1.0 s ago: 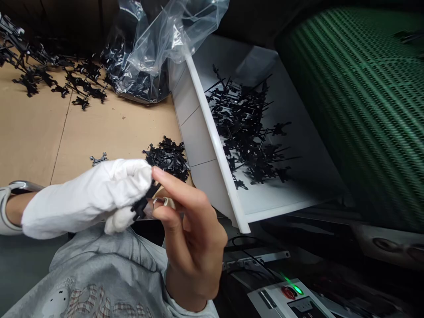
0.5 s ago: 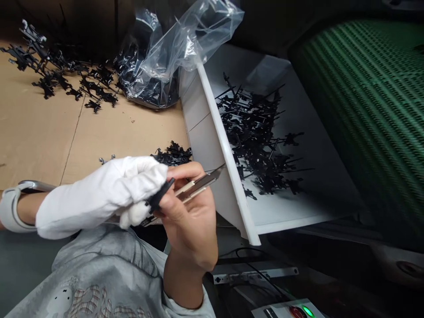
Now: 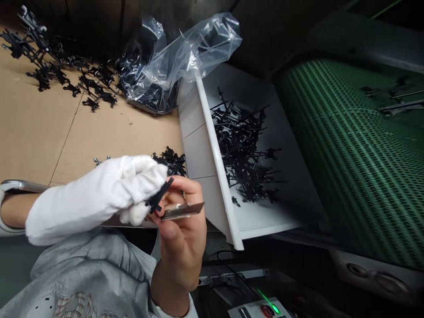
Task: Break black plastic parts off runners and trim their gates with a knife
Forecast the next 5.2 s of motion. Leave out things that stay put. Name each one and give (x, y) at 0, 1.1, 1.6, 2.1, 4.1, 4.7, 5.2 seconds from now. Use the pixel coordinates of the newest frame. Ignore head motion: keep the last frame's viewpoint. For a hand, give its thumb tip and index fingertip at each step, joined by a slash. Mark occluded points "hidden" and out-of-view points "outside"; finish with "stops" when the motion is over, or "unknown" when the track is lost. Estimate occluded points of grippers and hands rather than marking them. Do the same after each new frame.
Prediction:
small black plastic part: hidden (174, 194) (168, 195) (162, 195) (162, 199) (160, 203) (159, 202)
knife with cream handle: (178, 212) (218, 218) (182, 202) (175, 211) (195, 199) (190, 201) (189, 201)
right hand: (161, 216)/(162, 182) (168, 186)/(170, 193) (182, 207)/(166, 154) (162, 215)/(170, 163) (154, 196)/(154, 184) (169, 204)/(159, 189) (169, 200)/(163, 191)

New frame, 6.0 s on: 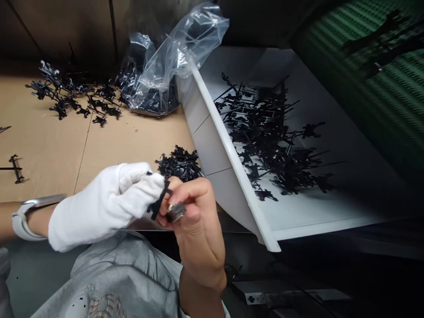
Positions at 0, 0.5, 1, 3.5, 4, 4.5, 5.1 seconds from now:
small black plastic part: (160, 197) (157, 199) (157, 200) (149, 189) (155, 192) (156, 185) (158, 188)
knife with cream handle: (176, 212) (172, 208) (162, 210) (158, 185) (176, 187) (202, 199) (199, 200)
left hand: (164, 184)/(133, 196) (167, 197)/(144, 199) (169, 177)/(139, 195) (151, 179)/(128, 204) (157, 178)/(146, 192) (167, 164)/(139, 184) (153, 176)/(135, 200)
right hand: (185, 197)/(175, 206) (157, 211)/(148, 186) (142, 210)/(155, 218) (124, 199)/(148, 202) (142, 184)/(153, 189) (136, 194)/(160, 192) (144, 191)/(168, 193)

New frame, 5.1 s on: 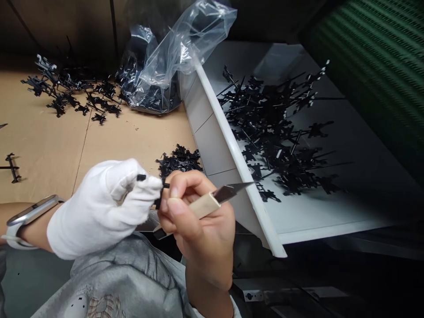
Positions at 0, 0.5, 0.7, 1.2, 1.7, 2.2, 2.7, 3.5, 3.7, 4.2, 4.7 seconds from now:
small black plastic part: (160, 191) (159, 186) (165, 194) (158, 186) (160, 192) (163, 194) (163, 198) (162, 196) stops
knife with cream handle: (204, 206) (209, 206) (201, 203) (208, 209) (202, 211) (220, 222) (224, 220) (219, 226) (217, 225) stops
left hand: (154, 178)/(134, 203) (151, 181)/(136, 198) (151, 178)/(135, 202) (174, 180)/(138, 202) (156, 193)/(151, 200) (167, 174)/(138, 200) (155, 182)/(134, 206) (157, 187)/(132, 206) (157, 190)/(131, 208) (154, 186)/(134, 208) (154, 186)/(134, 206)
right hand: (145, 196)/(170, 197) (153, 190)/(165, 196) (147, 195)/(166, 200) (163, 196)/(174, 200) (158, 200)/(166, 204) (154, 200)/(161, 212) (164, 198)/(163, 210) (158, 197)/(157, 206) stops

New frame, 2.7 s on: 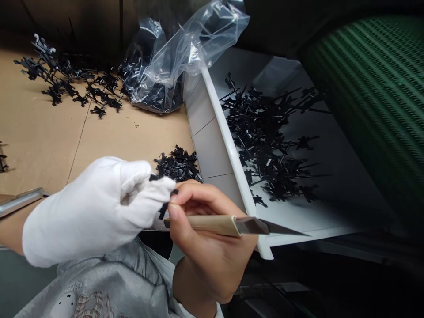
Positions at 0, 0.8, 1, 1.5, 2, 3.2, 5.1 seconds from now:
knife with cream handle: (229, 225) (223, 231) (221, 230) (219, 229) (218, 229) (218, 228) (213, 229)

